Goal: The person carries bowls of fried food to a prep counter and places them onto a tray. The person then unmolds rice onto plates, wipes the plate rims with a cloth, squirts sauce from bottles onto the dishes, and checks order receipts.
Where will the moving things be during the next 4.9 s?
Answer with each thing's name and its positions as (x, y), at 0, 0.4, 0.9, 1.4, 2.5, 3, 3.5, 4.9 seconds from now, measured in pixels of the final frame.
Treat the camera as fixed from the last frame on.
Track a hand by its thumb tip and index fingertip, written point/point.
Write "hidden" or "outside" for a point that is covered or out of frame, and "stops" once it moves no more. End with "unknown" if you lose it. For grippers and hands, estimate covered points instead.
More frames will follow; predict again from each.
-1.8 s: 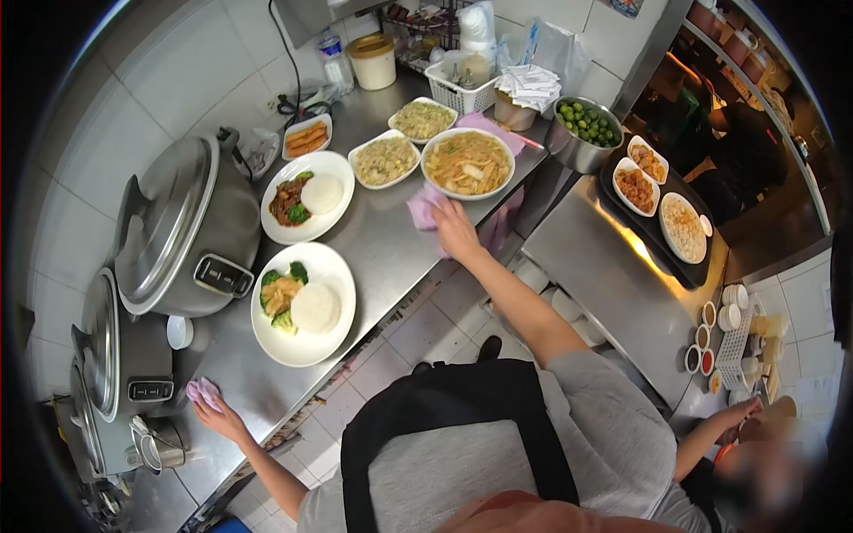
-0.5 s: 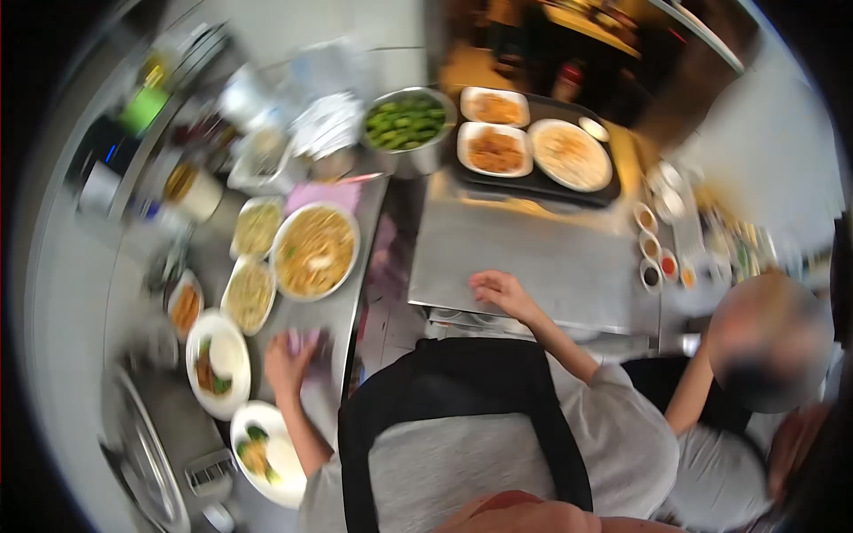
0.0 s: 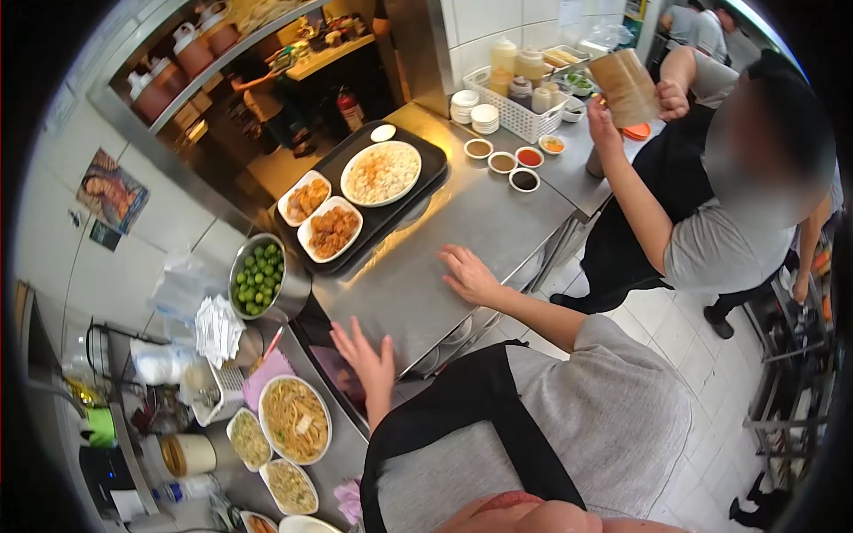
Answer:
right hand: (446, 280)/(439, 257) (456, 283)/(451, 254) (455, 283)/(449, 256) (454, 284)/(447, 260) (451, 294)/(439, 282) (450, 295)/(438, 287) (425, 329)/(409, 324) (403, 348)/(389, 346)

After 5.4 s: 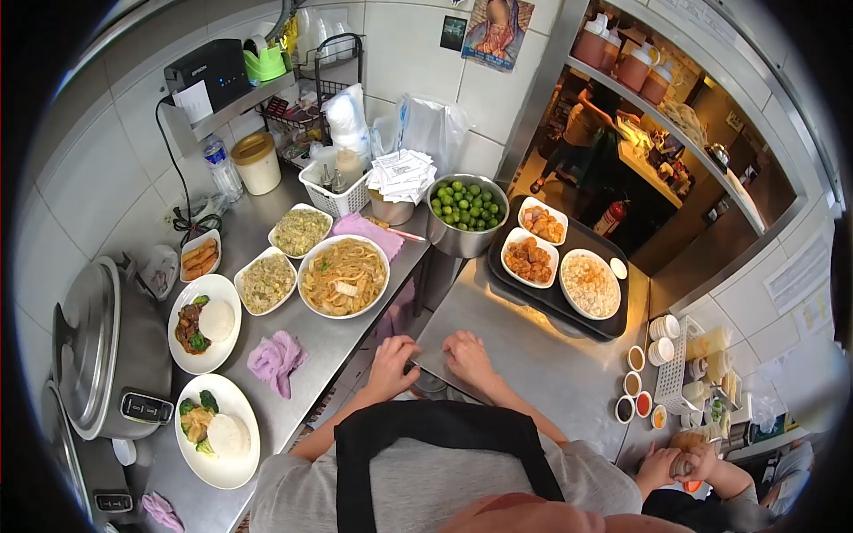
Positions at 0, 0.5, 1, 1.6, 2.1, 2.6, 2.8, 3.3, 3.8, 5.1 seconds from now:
blue folder: hidden hidden (593, 120) (600, 171) (580, 237) (388, 348) (191, 256) hidden hidden hidden
large white bowl of noodles: (344, 276) (344, 276) (344, 276) (344, 276) (344, 276) (344, 276) (344, 276) (344, 276) (344, 276) (389, 307)
left hand: (416, 369)/(417, 351) (446, 366)/(452, 345) (464, 371)/(471, 343) (465, 371)/(470, 336) (442, 327)/(437, 299) (325, 384)/(324, 347) (141, 389)/(130, 340) unknown
right hand: (453, 356)/(448, 347) (474, 365)/(474, 354) (490, 357)/(491, 362) (602, 192)/(606, 192) (585, 295)/(590, 278) (488, 331)/(458, 316) (451, 304)/(404, 285) (354, 317)/(342, 293) (419, 370)/(410, 354) (696, 420)/(696, 415)

